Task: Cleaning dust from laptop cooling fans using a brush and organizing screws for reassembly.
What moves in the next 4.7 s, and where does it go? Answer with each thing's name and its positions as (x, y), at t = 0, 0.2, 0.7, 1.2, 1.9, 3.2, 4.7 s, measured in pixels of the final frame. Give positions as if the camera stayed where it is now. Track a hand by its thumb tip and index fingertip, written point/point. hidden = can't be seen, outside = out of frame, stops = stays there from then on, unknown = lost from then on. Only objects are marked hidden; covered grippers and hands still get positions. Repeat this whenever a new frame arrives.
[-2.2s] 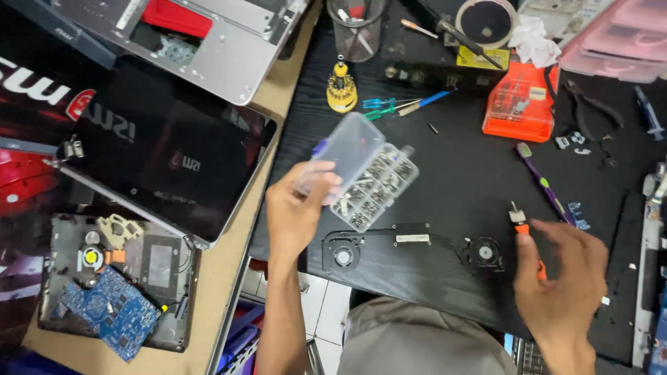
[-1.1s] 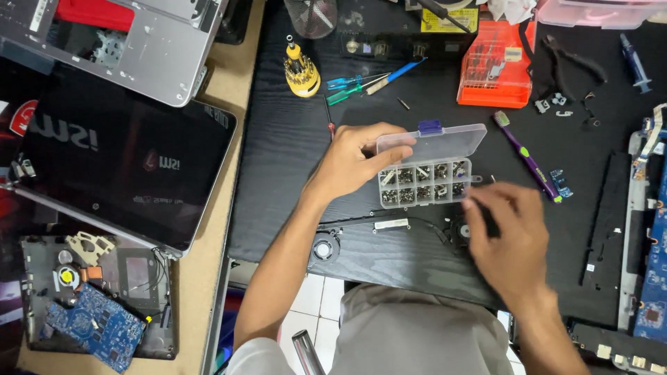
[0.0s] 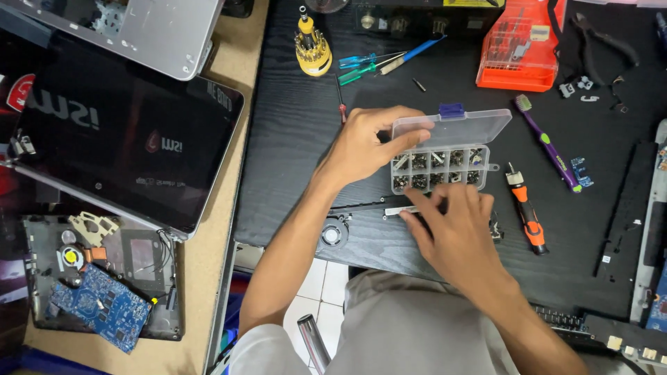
right hand: (405, 214)/(409, 193) (397, 208)/(401, 187) (403, 205)/(405, 190) (401, 206)/(405, 189) (405, 205)/(407, 192) (399, 207)/(405, 171) (406, 212)/(425, 176)

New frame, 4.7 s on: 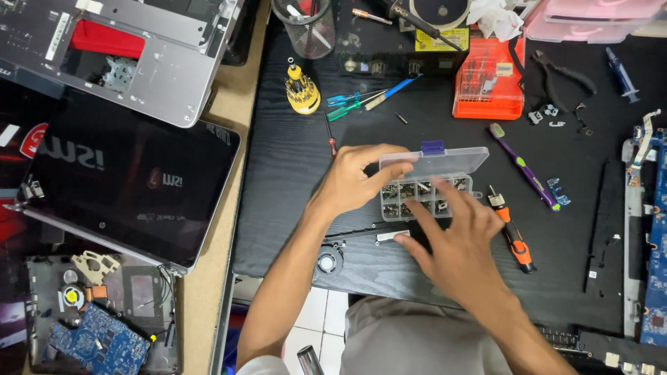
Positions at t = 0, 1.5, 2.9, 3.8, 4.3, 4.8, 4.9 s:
right hand: (396, 238)/(411, 203) (488, 211)/(479, 201) (470, 229)/(456, 204) (479, 219)/(458, 192) (477, 220)/(457, 194) (469, 230)/(446, 217) (463, 230)/(440, 219)

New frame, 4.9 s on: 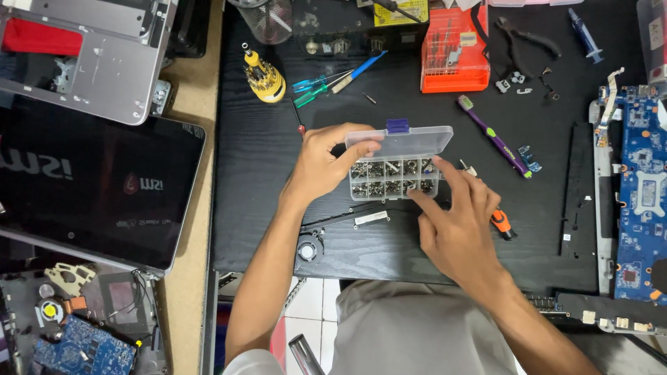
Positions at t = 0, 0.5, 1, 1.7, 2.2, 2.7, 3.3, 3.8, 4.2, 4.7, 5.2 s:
right hand: (436, 205)/(413, 197) (439, 205)/(415, 195) (444, 192)/(414, 166) (442, 191)/(411, 172) (439, 189)/(408, 166) (434, 208)/(409, 188) (435, 209)/(412, 193) (438, 211)/(417, 199) (444, 208)/(421, 198) (411, 212)/(388, 197) (409, 217)/(389, 197)

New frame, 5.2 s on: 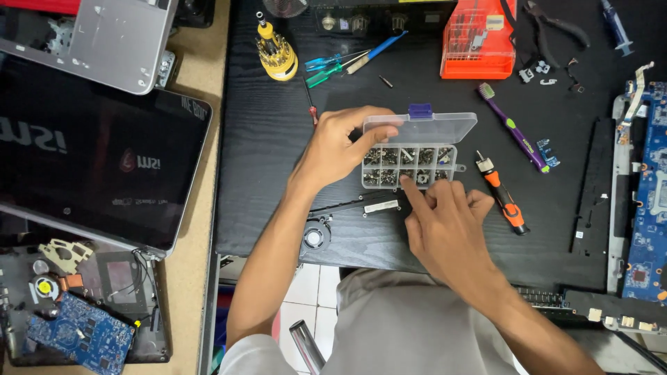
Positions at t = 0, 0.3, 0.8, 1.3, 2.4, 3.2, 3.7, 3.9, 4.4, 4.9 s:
right hand: (423, 207)/(404, 185) (425, 204)/(407, 181) (427, 197)/(406, 168) (426, 196)/(409, 164) (400, 198)/(384, 168) (410, 202)/(393, 175) (419, 192)/(402, 172) (410, 191)/(389, 169) (415, 187)/(390, 163) (420, 197)/(399, 180)

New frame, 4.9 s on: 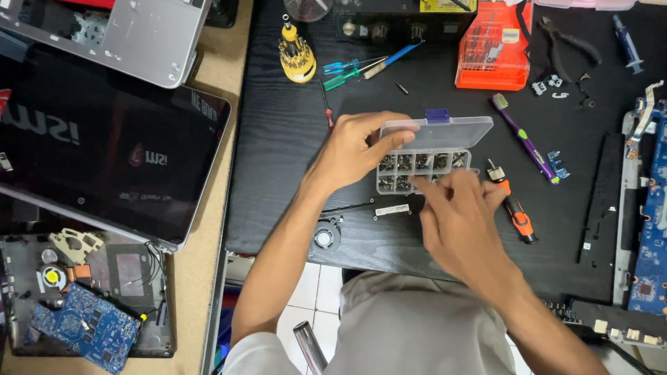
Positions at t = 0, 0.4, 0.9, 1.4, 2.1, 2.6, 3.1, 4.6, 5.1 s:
right hand: (433, 202)/(413, 184) (424, 216)/(404, 191) (396, 219)/(384, 197) (397, 229)/(388, 193) (402, 230)/(392, 192) (395, 230)/(387, 193) (388, 230)/(385, 192) (406, 222)/(404, 180) (414, 204)/(407, 166)

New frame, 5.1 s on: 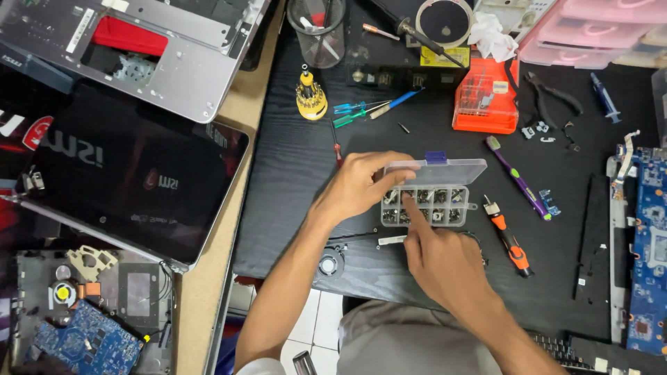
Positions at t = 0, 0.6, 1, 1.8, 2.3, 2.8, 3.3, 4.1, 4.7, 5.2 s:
right hand: (415, 234)/(409, 199) (435, 228)/(427, 201) (430, 230)/(423, 193) (445, 230)/(437, 201) (443, 239)/(438, 203) (451, 238)/(447, 204) (466, 237)/(459, 204) (489, 248)/(474, 220) (466, 258)/(455, 235) (476, 250)/(463, 229)

